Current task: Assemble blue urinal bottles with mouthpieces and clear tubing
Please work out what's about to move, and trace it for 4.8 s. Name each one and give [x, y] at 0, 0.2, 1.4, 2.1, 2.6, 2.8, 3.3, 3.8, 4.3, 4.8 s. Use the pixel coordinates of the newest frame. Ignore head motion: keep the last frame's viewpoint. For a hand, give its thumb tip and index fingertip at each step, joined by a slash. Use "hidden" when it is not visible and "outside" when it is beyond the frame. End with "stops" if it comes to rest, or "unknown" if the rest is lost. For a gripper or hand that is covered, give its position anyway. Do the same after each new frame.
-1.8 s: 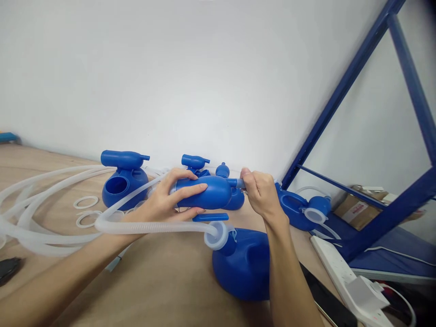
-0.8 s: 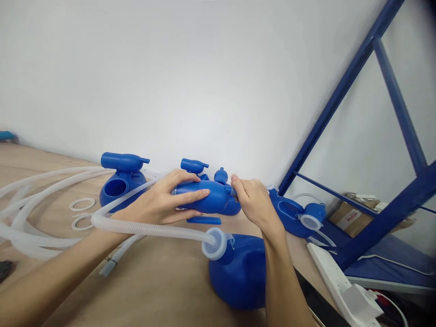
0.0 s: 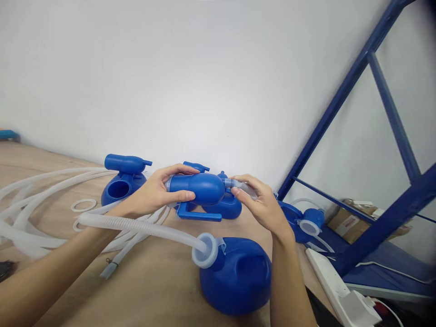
blue urinal mouthpiece with handle: [198, 189] [199, 189] [199, 193] [202, 190] [227, 214] [241, 223] [256, 229] [254, 226] stops
blue urinal bottle: [236, 274] [236, 274] [236, 274] [236, 274] [236, 274] [237, 274] [232, 269] [232, 265] [232, 265] [227, 264]
clear corrugated tube with cap: [136, 225] [134, 229] [132, 234] [134, 237] [132, 243] [129, 241] [129, 241] [135, 238] [136, 239] [143, 256]
left hand: [199, 195]/[199, 175] [198, 197]/[198, 176] [196, 207]/[200, 178] [199, 204]/[198, 174] [220, 218]/[228, 199] [233, 230]/[243, 209] [244, 235]/[253, 203] [152, 228]/[159, 219] [124, 214]/[127, 212] [153, 205]/[153, 191]
right hand: [232, 187]/[227, 181] [230, 189]/[227, 180] [234, 191]/[231, 192] [237, 190]/[233, 189] [259, 247]/[258, 222] [255, 276]/[281, 240] [253, 272]/[300, 250] [299, 229]/[291, 224] [279, 208]/[282, 207] [270, 198]/[273, 198]

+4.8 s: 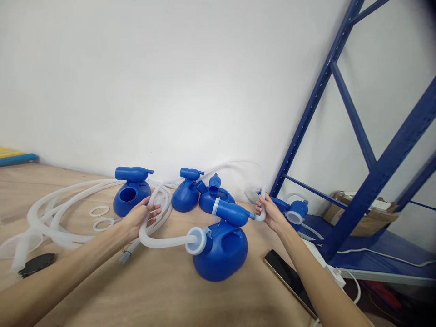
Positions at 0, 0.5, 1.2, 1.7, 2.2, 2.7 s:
blue urinal mouthpiece with handle: [232, 213] [232, 213] [228, 212] [216, 207] [217, 208] [211, 209]
blue urinal bottle: [220, 252] [220, 252] [215, 255] [211, 252] [206, 252] [191, 256]
clear corrugated tube with cap: [150, 242] [151, 244] [154, 270] [172, 306] [169, 305] [143, 322]
left hand: [156, 206]/[155, 195] [159, 188]/[156, 178] [189, 207]/[193, 203] [200, 229]/[202, 224] [202, 226]/[203, 212] [213, 235]/[201, 225]
right hand: [254, 194]/[258, 193] [259, 197]/[263, 200] [256, 228]/[242, 220] [227, 214]/[229, 208] [222, 210]/[225, 206] [218, 217]/[226, 209]

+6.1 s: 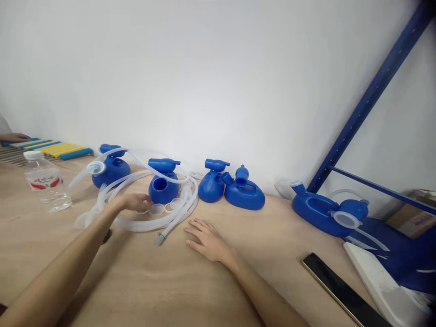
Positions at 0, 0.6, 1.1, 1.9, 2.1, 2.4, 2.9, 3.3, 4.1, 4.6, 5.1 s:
blue urinal bottle: [163, 188] [163, 188] [163, 188] [161, 188] [159, 187] [159, 187] [193, 191] [227, 255] [227, 239] [230, 242] [229, 245]
blue urinal mouthpiece with handle: [163, 164] [163, 164] [163, 164] [162, 165] [162, 164] [166, 158] [186, 158] [242, 201] [237, 205] [238, 209] [239, 212]
white plastic ring: hidden hidden hidden hidden hidden hidden hidden hidden [186, 201] [198, 214] [197, 223]
clear cap with strap: [156, 210] [144, 197] [140, 196] [143, 198] [147, 199] stops
right hand: [187, 241]/[183, 229] [187, 242]/[183, 229] [187, 241]/[184, 229] [161, 202]/[167, 180] [151, 198]/[156, 174] [148, 176]/[156, 163] [202, 137]/[193, 150] [199, 224]/[209, 201] [245, 241]/[247, 240] [247, 231]/[247, 217] [248, 230]/[246, 219]

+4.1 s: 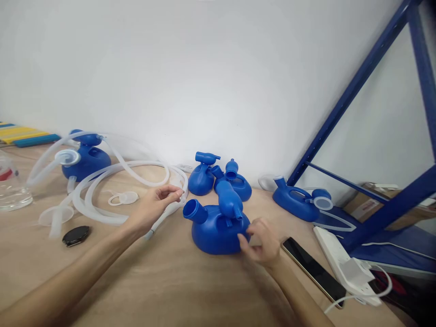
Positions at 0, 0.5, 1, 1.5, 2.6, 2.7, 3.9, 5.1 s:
blue urinal mouthpiece with handle: [229, 198] [228, 202] [230, 205] [229, 207] [229, 198] [227, 199] [225, 200] [237, 188]
white plastic ring: [178, 194] [192, 207] [191, 217] [194, 222] [190, 204] stops
white plastic ring: [116, 200] [116, 200] [116, 200] [116, 200] [137, 197] [139, 197] hidden [210, 178]
left hand: [184, 191]/[183, 197] [193, 212]/[192, 209] [191, 226]/[202, 206] [204, 235]/[212, 219] [130, 194]/[123, 202] [144, 190]/[136, 196] [220, 180]/[222, 182] [224, 177]/[221, 163]
right hand: [236, 232]/[238, 230] [236, 222]/[236, 209] [238, 221]/[236, 211] [238, 222]/[234, 211] [222, 211]/[232, 186] [220, 213]/[230, 185] [235, 211]/[227, 188] [244, 196]/[245, 180]

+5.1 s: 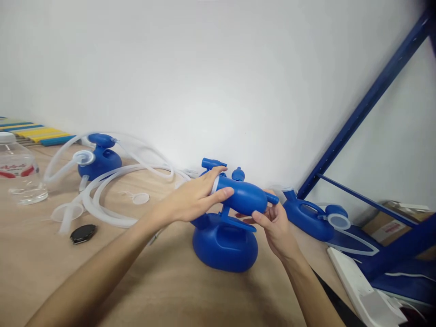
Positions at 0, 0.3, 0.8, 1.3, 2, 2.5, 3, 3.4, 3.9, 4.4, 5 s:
blue urinal mouthpiece with handle: [243, 197] [234, 191] [226, 195] [228, 195] [249, 196] [251, 197] [229, 208] [227, 204] [213, 183] [223, 188] [228, 202]
white plastic ring: [216, 186] [217, 187] [214, 192] [213, 190] [233, 189] [242, 196] hidden hidden hidden hidden hidden
clear cap with strap: hidden hidden [164, 194] [199, 187] [222, 189] [226, 195] [210, 204] [207, 202] [206, 199] [204, 198] [226, 203]
left hand: [230, 185]/[228, 171] [168, 196]/[163, 193] [160, 200]/[161, 190] [194, 194]/[206, 176] [222, 204]/[234, 172] [229, 211]/[238, 174] [218, 206]/[238, 176] [220, 187]/[232, 185] [203, 163]/[207, 173] [221, 168]/[214, 178] [238, 204]/[233, 208]
right hand: [250, 207]/[252, 190] [238, 200]/[244, 184] [232, 203]/[237, 188] [240, 206]/[245, 181] [268, 192]/[257, 179] [267, 190]/[251, 190] [249, 203]/[233, 189] [244, 204]/[229, 191] [229, 202]/[237, 187] [221, 214]/[222, 203] [240, 201]/[233, 202]

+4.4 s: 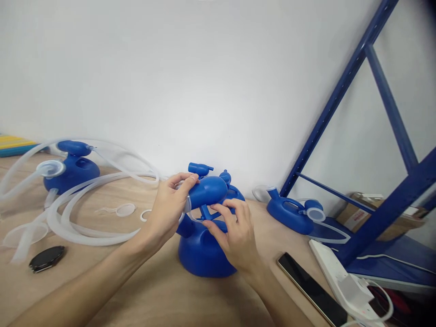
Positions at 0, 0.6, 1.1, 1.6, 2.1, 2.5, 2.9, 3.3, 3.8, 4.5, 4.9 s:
blue urinal mouthpiece with handle: [206, 192] [212, 205] [217, 203] [220, 206] [221, 211] [226, 203] [216, 209] [214, 215] [213, 216] [213, 215] [218, 209]
white plastic ring: hidden hidden hidden hidden hidden [216, 193] [209, 201] [207, 211] [207, 212] [207, 212] [212, 204]
clear cap with strap: [187, 203] [210, 207] [211, 206] [216, 208] [210, 207] [215, 192] [208, 201] [206, 210] [206, 212] [206, 212] [212, 203]
white plastic ring: [146, 215] [146, 215] [146, 215] [146, 215] [146, 215] [146, 215] [148, 215] [144, 211] [139, 208] stops
clear corrugated tube with cap: [89, 238] [89, 238] [89, 238] [89, 238] [89, 238] [89, 238] [89, 238] [89, 238] [89, 238] [87, 234] [130, 230]
left hand: [203, 172]/[198, 182] [222, 206]/[218, 211] [214, 200]/[213, 207] [216, 205]/[219, 208] [221, 212]/[227, 209] [183, 203]/[190, 189] [148, 224]/[156, 211] [145, 209]/[149, 198] [134, 212]/[128, 204] [165, 212]/[171, 191] [157, 189]/[157, 187]
right hand: [206, 218]/[207, 207] [224, 204]/[218, 205] [224, 210]/[220, 206] [224, 213]/[225, 212] [231, 217]/[234, 222] [232, 199]/[233, 201] [220, 206]/[214, 205] [219, 206]/[211, 212] [220, 207]/[211, 213] stops

